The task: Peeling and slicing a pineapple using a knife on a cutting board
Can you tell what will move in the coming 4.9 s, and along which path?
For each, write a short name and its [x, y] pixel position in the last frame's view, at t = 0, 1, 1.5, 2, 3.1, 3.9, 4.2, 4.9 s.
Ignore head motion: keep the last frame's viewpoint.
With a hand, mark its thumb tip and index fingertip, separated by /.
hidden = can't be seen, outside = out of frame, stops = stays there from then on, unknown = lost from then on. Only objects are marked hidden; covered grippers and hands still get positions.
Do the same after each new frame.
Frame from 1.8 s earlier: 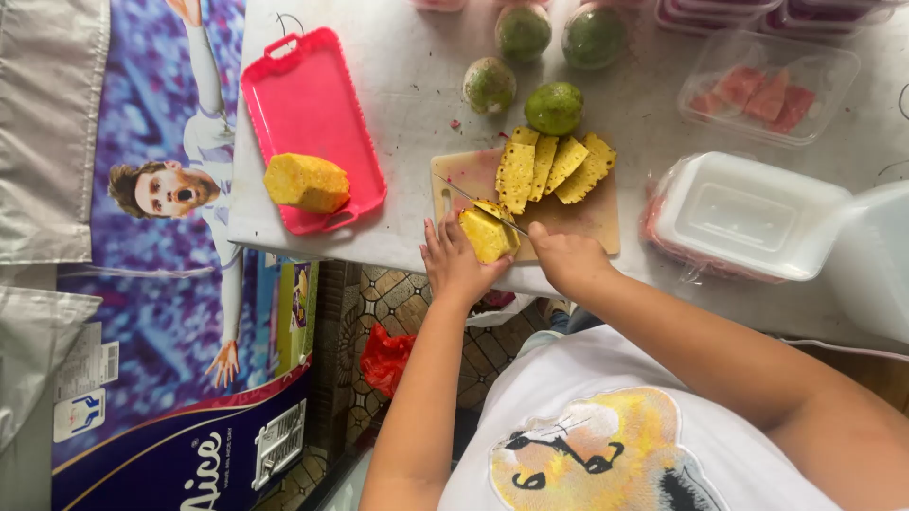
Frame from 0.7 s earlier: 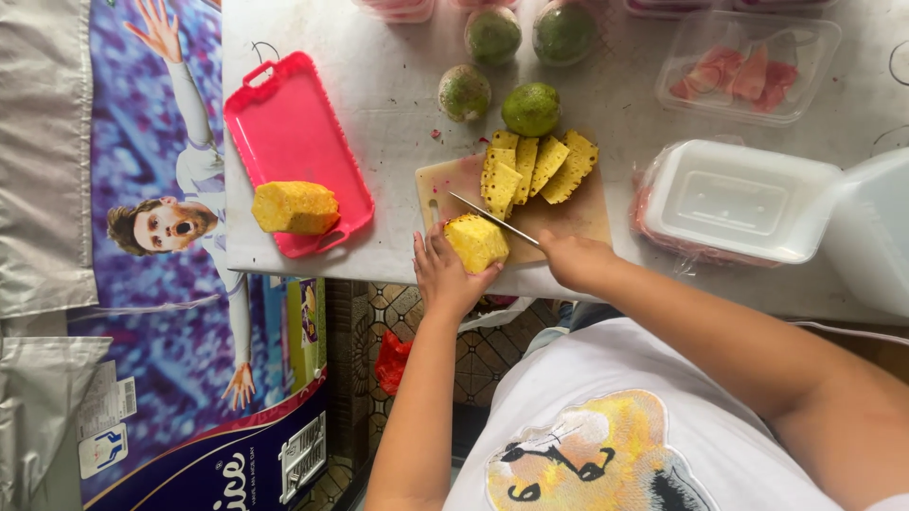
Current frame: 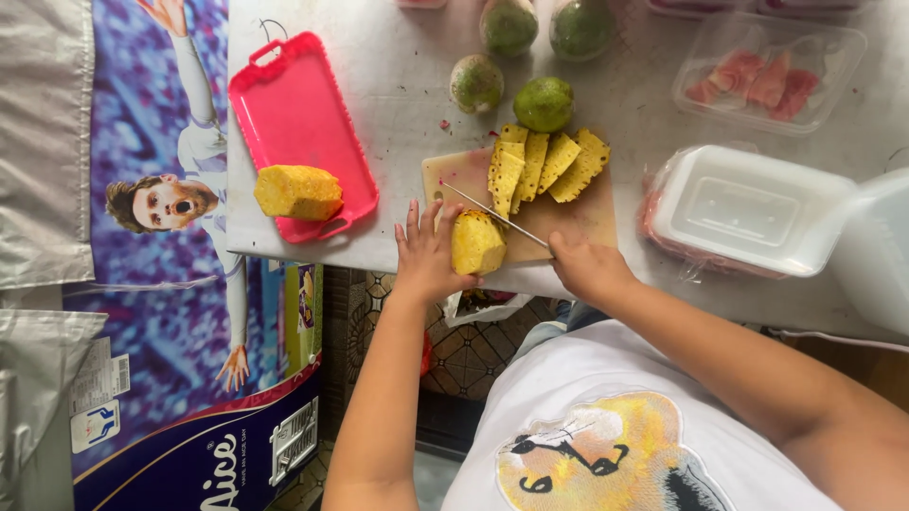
peeled yellow pineapple: [477, 243] [471, 240] [470, 239] [470, 237] [472, 237] [462, 262] [460, 261] [463, 242]
black-handled kitchen knife: [517, 229] [480, 231] [502, 232] [505, 227] [513, 231] [516, 235] [527, 230] [520, 253]
left hand: [480, 287]/[458, 208] [495, 263]/[439, 229] [491, 264]/[439, 227] [493, 262]/[438, 225] [492, 264]/[439, 225] [484, 284]/[424, 258] [486, 284]/[424, 258] [486, 259]/[429, 234]
right hand: [553, 261]/[561, 251] [545, 250]/[535, 245] [551, 250]/[543, 251] [550, 245]/[541, 245] [552, 259]/[551, 250] [547, 268]/[559, 262] [563, 269]/[575, 264] [566, 293]/[570, 289]

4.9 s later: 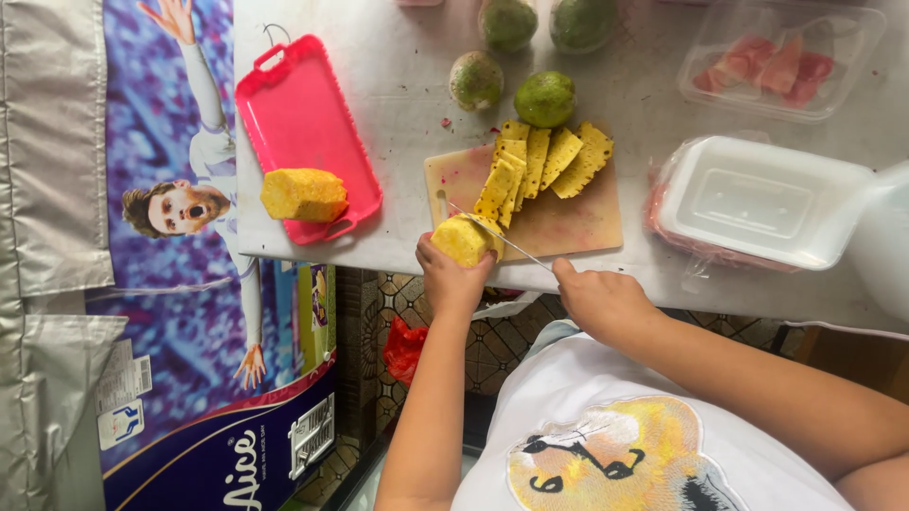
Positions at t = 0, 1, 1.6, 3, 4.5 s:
peeled yellow pineapple: [464, 241] [466, 240] [463, 272] [435, 231] [435, 231]
black-handled kitchen knife: [523, 251] [524, 237] [523, 238] [605, 244] [575, 229]
pile of pineapple peel slices: [547, 163] [547, 163] [547, 163] [535, 167] [573, 166]
left hand: [488, 258]/[431, 234] [490, 255]/[430, 234] [488, 292]/[424, 278] [483, 211]/[442, 175] [536, 170]/[512, 175]
right hand: [569, 292]/[573, 287] [564, 267]/[560, 260] [559, 270]/[563, 258] [636, 283]/[624, 263] [570, 156]/[590, 137]

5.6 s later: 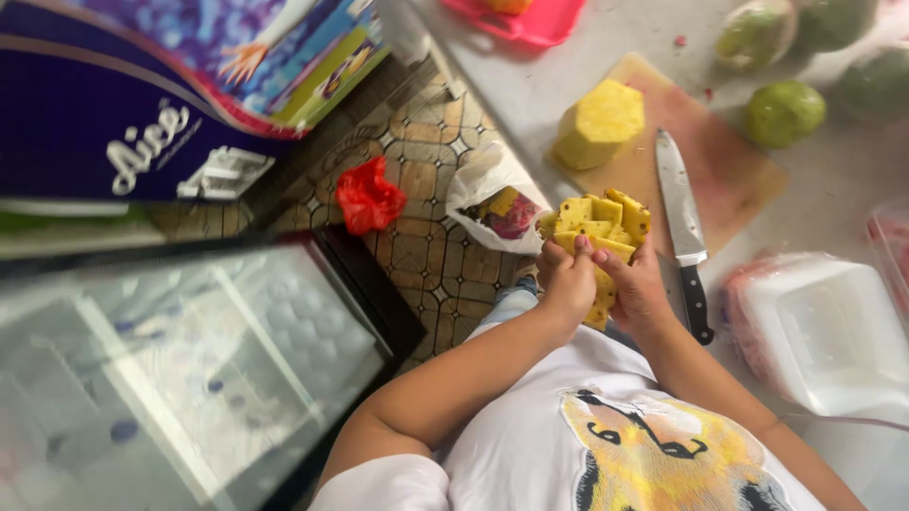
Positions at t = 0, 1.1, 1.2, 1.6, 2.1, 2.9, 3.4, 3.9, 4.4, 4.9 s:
peeled yellow pineapple: [599, 125] [599, 125] [599, 125] [599, 125] [599, 125] [599, 125] [599, 125] [599, 125] [601, 141] [628, 170]
pile of pineapple peel slices: [599, 234] [516, 265] [514, 252] [507, 228] [509, 194] [514, 218] stops
white plastic waste bag: [494, 204] [494, 204] [494, 204] [494, 204] [493, 186] [502, 196] [521, 237] stops
left hand: [581, 235]/[557, 242] [448, 305]/[452, 301] [450, 320]/[451, 315] [465, 240]/[463, 232] [482, 204]/[478, 193] [484, 217]/[482, 204] [468, 251]/[465, 235] [520, 218]/[505, 213] [585, 74]/[587, 134] [650, 141]/[587, 134]
right hand: [589, 249]/[619, 208] [517, 261]/[539, 261] [513, 251]/[519, 242] [506, 231]/[516, 223] [506, 201]/[513, 204] [554, 274]/[551, 256] [507, 275]/[505, 253] [652, 226]/[673, 202] [669, 173]/[662, 163] [676, 145]/[630, 161]

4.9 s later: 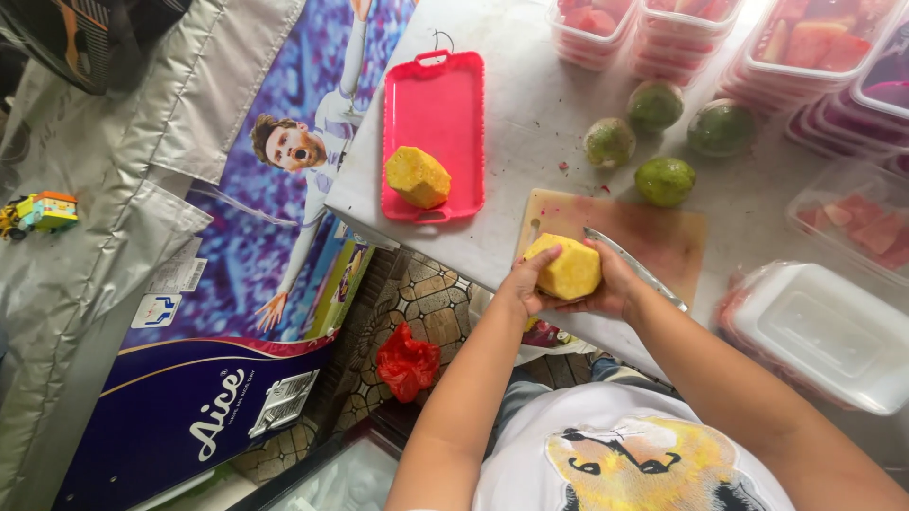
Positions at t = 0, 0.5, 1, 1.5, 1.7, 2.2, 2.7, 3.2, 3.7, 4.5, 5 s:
peeled yellow pineapple: [562, 267] [542, 261] [564, 296] [529, 265] [600, 129] outside [627, 248] [570, 264] [564, 276] [578, 280] [589, 274]
black-handled kitchen knife: [646, 275] [646, 275] [637, 290] [669, 249] [646, 291] [416, 325] [736, 178] [719, 260] [703, 287] [641, 210] [663, 219]
left hand: [563, 243]/[526, 250] [510, 245]/[545, 226] [521, 268]/[582, 265] [474, 275]/[554, 231] [499, 227]/[617, 161] outside [582, 245]/[609, 197] [558, 282]/[526, 222] [526, 292]/[545, 234] [522, 271]/[567, 234] [524, 263]/[570, 234]
right hand: [582, 237]/[561, 259] [622, 257]/[614, 216] [663, 317]/[662, 276] [675, 287]/[668, 241] [616, 256]/[615, 249] [568, 139]/[586, 109] [733, 188]/[743, 176] [760, 327]/[751, 289] [754, 339]/[738, 305] [664, 253]/[662, 245] [684, 265]/[678, 237]

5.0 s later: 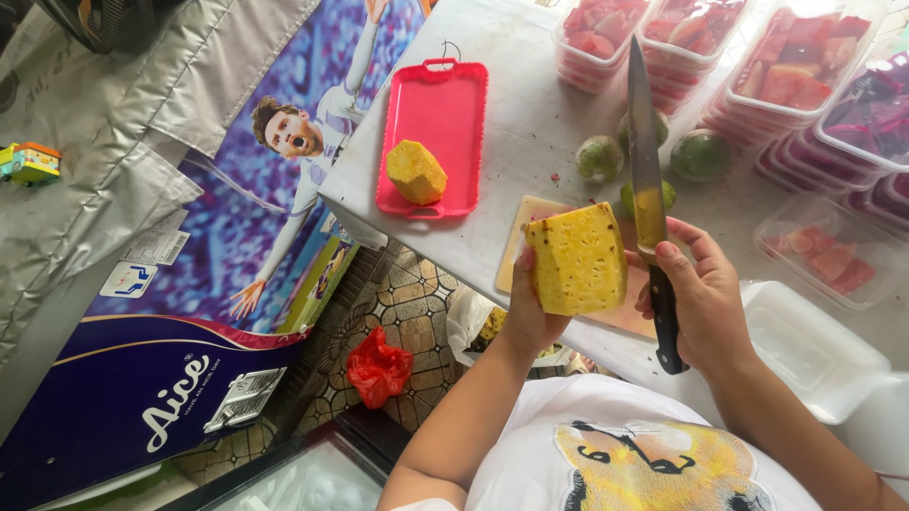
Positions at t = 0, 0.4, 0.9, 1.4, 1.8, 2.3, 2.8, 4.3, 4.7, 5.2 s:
peeled yellow pineapple: [577, 260] [581, 248] [569, 255] [559, 243] [567, 252] [563, 257] [566, 262] [576, 257] [580, 268] [577, 271]
black-handled kitchen knife: [649, 206] [651, 206] [647, 248] [633, 299] [633, 299] [637, 287] [649, 290] [672, 280] [644, 254] [645, 278]
left hand: [520, 238]/[564, 216] [527, 240]/[582, 226] [529, 261]/[566, 234] [536, 253]/[533, 201] [549, 261]/[542, 206] [541, 260]/[557, 238] [541, 262]/[561, 239] [568, 250]/[569, 228] [549, 262]/[578, 242] [553, 265]/[575, 247]
right hand: [666, 246]/[661, 225] [666, 254]/[666, 228] [690, 307]/[687, 301] [686, 356]/[687, 338] [676, 346]/[677, 330] [693, 332]/[677, 329] [707, 325]/[688, 322] [704, 293]/[691, 313] [668, 294]/[666, 291] [680, 320]/[672, 306]

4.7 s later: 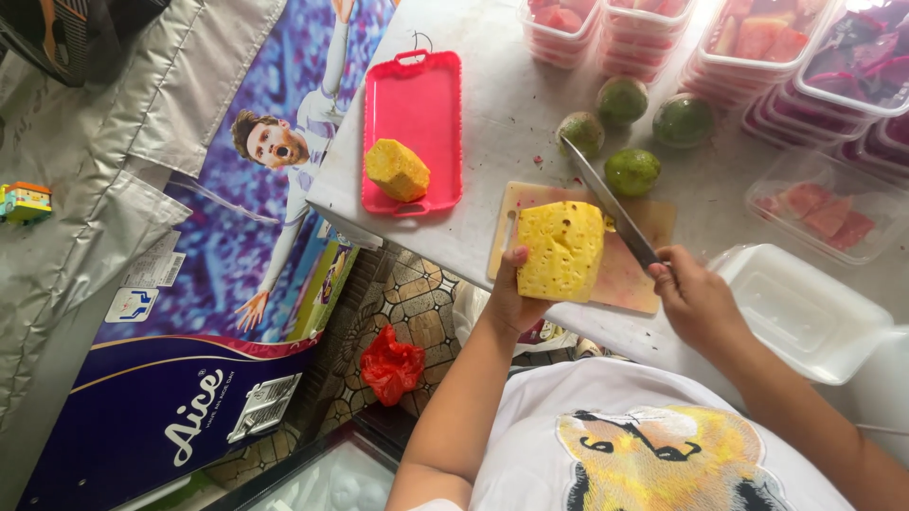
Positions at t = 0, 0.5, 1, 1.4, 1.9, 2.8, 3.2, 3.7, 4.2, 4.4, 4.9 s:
peeled yellow pineapple: [560, 251] [558, 255] [547, 246] [545, 246] [541, 245] [546, 257] [561, 271] [551, 266] [563, 267] [550, 253] [545, 261]
black-handled kitchen knife: [628, 230] [625, 255] [635, 265] [619, 265] [621, 267] [626, 259] [627, 259] [630, 268] [634, 264] [638, 269] [622, 252]
left hand: [526, 249]/[557, 226] [532, 252]/[555, 230] [523, 245]/[543, 225] [520, 246]/[541, 222] [517, 245]/[535, 223] [518, 251]/[544, 229] [538, 263]/[569, 249] [528, 256]/[555, 236] [549, 256]/[562, 248] [544, 245]/[544, 226] [512, 256]/[546, 226]
right hand: [655, 269]/[653, 266] [663, 294]/[655, 281] [667, 297]/[653, 272] [662, 301]/[647, 272] [665, 303]/[650, 275] [672, 290]/[655, 284] [665, 281]/[650, 278] [658, 276]/[661, 301] [654, 269]/[650, 290] [654, 274]/[653, 285] [660, 286]/[642, 253]

